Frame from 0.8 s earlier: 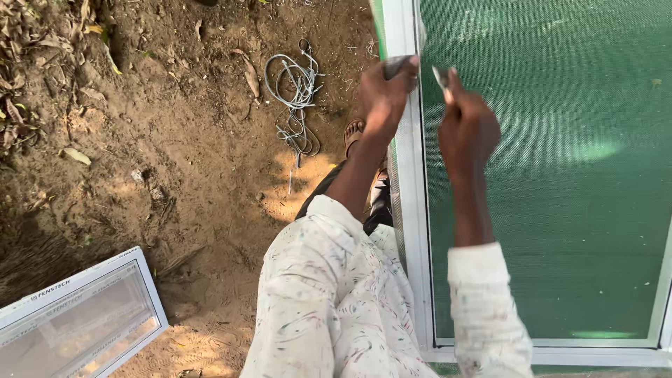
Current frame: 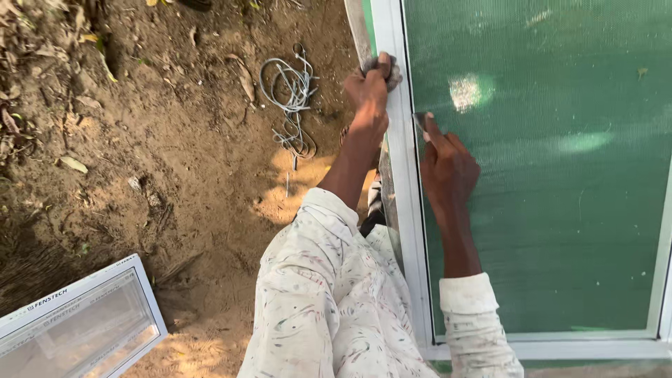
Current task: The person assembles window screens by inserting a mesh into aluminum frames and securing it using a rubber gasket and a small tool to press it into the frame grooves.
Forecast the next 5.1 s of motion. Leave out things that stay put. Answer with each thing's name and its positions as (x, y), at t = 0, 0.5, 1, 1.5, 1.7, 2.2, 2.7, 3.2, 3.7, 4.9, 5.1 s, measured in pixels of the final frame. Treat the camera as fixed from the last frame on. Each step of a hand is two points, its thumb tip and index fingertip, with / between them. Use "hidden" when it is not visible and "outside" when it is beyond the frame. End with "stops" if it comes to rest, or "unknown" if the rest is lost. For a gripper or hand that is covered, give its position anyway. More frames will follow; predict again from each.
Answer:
small metal cutting blade: (420, 123) (418, 72) (417, 90) (418, 85) (412, 97) (423, 93) (410, 83) (412, 83) (422, 93) (451, 157) (430, 102)
partly rolled strip of grey mesh: (384, 71) (387, 72) (381, 70) (384, 75) (376, 70) (373, 79) (379, 75) (379, 78) (376, 86) (384, 90) (385, 97)
left hand: (385, 59)/(390, 61) (387, 58)/(390, 68) (378, 54)/(384, 65) (384, 56)/(391, 69) (371, 52)/(378, 62) (370, 59)/(375, 72) (375, 55)/(376, 74) (372, 56)/(380, 69) (400, 83)/(389, 84) (409, 94)/(388, 93) (399, 89)/(396, 91)
right hand: (432, 132)/(430, 108) (429, 95)/(429, 62) (430, 107)/(427, 82) (434, 95)/(430, 91) (424, 113)/(419, 103) (432, 111)/(435, 89) (414, 104)/(421, 77) (412, 106)/(422, 78) (430, 105)/(431, 87) (460, 175)/(464, 154) (441, 119)/(443, 95)

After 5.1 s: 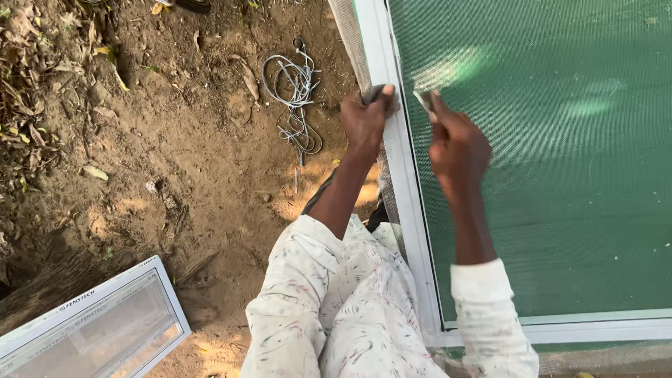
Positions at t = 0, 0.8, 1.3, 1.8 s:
small metal cutting blade: (424, 102) (421, 180) (434, 238) (446, 328)
partly rolled strip of grey mesh: (380, 98) (372, 99) (363, 149) (373, 249)
left hand: (393, 89)/(390, 90) (375, 90)/(376, 93) (383, 152)/(375, 151) (398, 248)/(392, 248)
right hand: (436, 118)/(436, 93) (432, 201)/(428, 174) (449, 252)/(441, 230) (449, 338)/(455, 320)

